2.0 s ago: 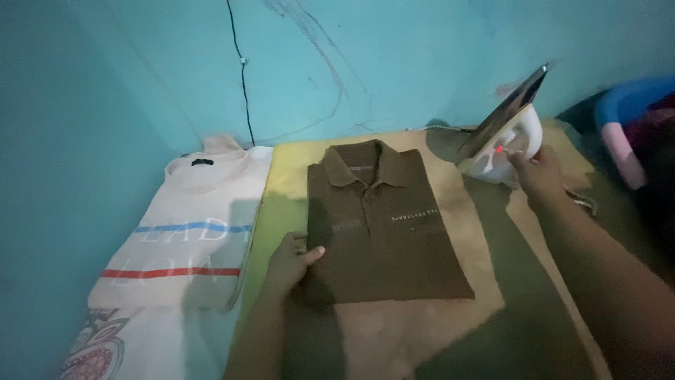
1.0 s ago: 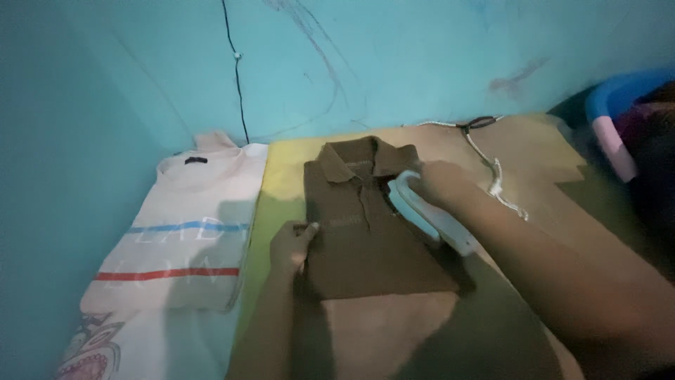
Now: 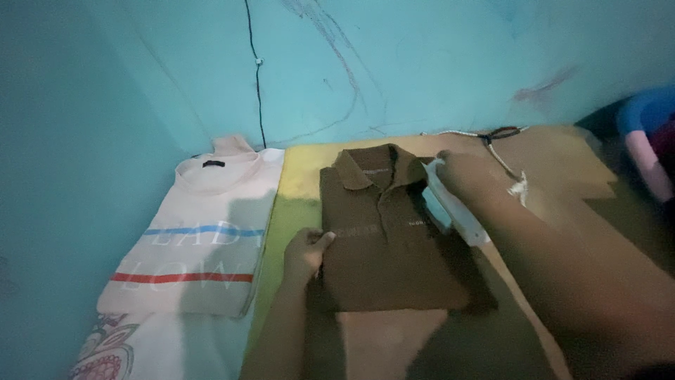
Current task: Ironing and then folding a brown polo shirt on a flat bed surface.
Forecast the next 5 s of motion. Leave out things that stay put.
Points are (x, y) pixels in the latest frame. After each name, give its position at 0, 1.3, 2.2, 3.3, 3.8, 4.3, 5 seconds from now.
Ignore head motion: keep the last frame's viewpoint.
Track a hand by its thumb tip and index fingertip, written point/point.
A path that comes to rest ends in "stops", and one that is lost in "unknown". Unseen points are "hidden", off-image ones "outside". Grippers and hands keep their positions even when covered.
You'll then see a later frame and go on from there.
white and light blue clothes iron: (451, 205) (487, 290) (448, 282) (359, 208) (368, 220) (441, 293) (479, 292)
left hand: (333, 232)/(317, 235) (340, 259)/(329, 227) (327, 280)/(313, 284) (326, 280)/(318, 283) (324, 285)/(319, 261) (318, 247)/(303, 224) (324, 212)/(297, 204)
right hand: (440, 166)/(442, 155) (472, 258)/(464, 229) (440, 259)/(440, 235) (342, 182)/(355, 170) (349, 193)/(362, 180) (429, 273)/(428, 252) (464, 274)/(466, 247)

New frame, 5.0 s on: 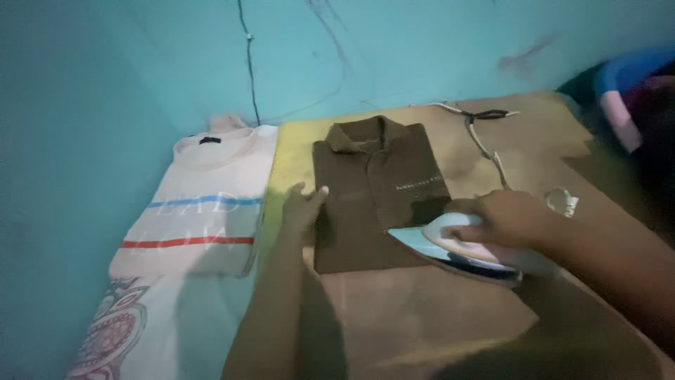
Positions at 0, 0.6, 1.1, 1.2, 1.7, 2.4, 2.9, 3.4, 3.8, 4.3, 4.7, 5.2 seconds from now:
white and light blue clothes iron: (466, 247) (609, 239) (609, 239) (609, 239) (609, 239) (609, 239) (577, 239) (475, 229) (439, 200) (452, 200) (461, 203) (472, 190)
brown polo shirt: (382, 198) (388, 205) (352, 149) (338, 143) (365, 216) (377, 225) stops
left hand: (325, 190)/(299, 184) (327, 157)/(335, 160) (303, 133)/(315, 124) (290, 155)/(303, 147) (286, 251)/(276, 233) (328, 221)/(309, 213) (417, 226)/(401, 198) (411, 227)/(402, 202) (402, 224)/(390, 201) (397, 222)/(384, 200) stops
right hand: (454, 235)/(457, 214) (497, 226)/(493, 224) (431, 159)/(404, 160) (425, 149)/(412, 146) (446, 217)/(450, 191) (413, 229)/(433, 195) (551, 215)/(550, 202) (455, 197)/(473, 193) (425, 171)/(427, 166) (435, 169)/(440, 164) (447, 172)/(448, 162) (452, 165)/(456, 154)

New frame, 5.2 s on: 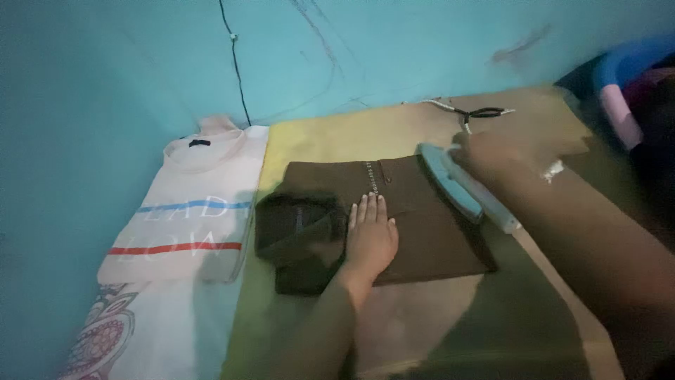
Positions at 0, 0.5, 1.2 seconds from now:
white and light blue clothes iron: (466, 187) (397, 194) (364, 166)
left hand: (390, 219)/(377, 197) (279, 192)/(270, 194) (281, 194)/(272, 188)
right hand: (447, 160)/(452, 148) (379, 191)/(378, 167) (349, 162)/(350, 141)

